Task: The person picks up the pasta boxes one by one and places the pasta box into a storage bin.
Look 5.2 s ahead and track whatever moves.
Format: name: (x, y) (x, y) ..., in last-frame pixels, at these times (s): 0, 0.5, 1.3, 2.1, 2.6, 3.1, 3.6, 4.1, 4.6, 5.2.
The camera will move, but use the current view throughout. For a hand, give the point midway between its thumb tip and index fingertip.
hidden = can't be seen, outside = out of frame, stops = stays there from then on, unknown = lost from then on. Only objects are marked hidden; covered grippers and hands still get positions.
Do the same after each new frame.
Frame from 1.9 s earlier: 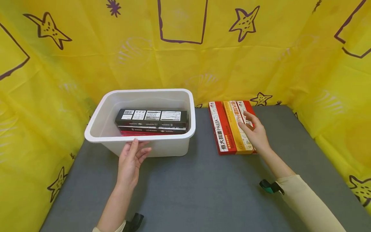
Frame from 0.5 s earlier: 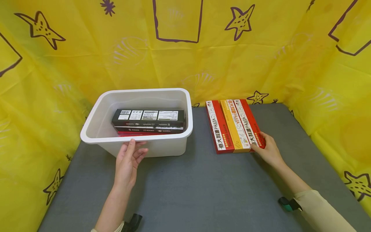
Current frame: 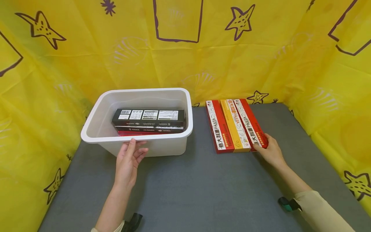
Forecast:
red pasta box: (250, 122) (251, 123) (256, 119) (250, 104) (229, 97) (189, 104) (163, 120) (152, 124) (149, 132) (149, 132)
right hand: (260, 139) (256, 144) (269, 130) (271, 113) (257, 102) (220, 100) (185, 108) (159, 115) (161, 102) (201, 103)

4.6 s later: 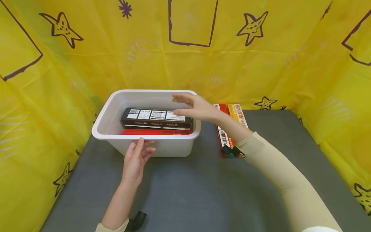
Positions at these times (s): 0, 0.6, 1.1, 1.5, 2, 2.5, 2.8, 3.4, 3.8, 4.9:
yellow pasta box: (239, 119) (239, 119) (239, 119) (239, 119) (239, 119) (242, 128) (242, 128) (243, 128) (243, 127) (247, 123)
right hand: (170, 103) (209, 105) (228, 114) (241, 121) (250, 133) (247, 145) (246, 147) (249, 148) (249, 148) (257, 137)

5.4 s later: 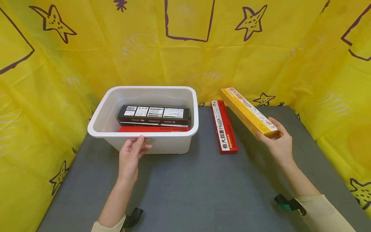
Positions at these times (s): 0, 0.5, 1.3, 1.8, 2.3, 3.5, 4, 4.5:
yellow pasta box: (249, 111) (237, 100) (179, 108) (157, 117) (146, 119) (150, 127) stops
right hand: (261, 126) (259, 113) (205, 101) (170, 106) (162, 110) (222, 108) (227, 128) (228, 137)

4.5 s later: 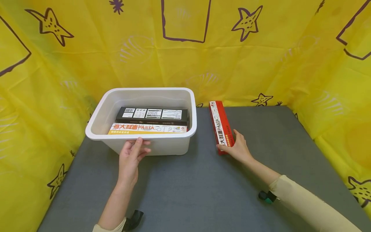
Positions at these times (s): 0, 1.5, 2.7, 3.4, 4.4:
red pasta box: (221, 126) (222, 125) (228, 120) (233, 118) (197, 104)
right hand: (226, 137) (224, 143) (235, 134) (245, 125) (224, 97)

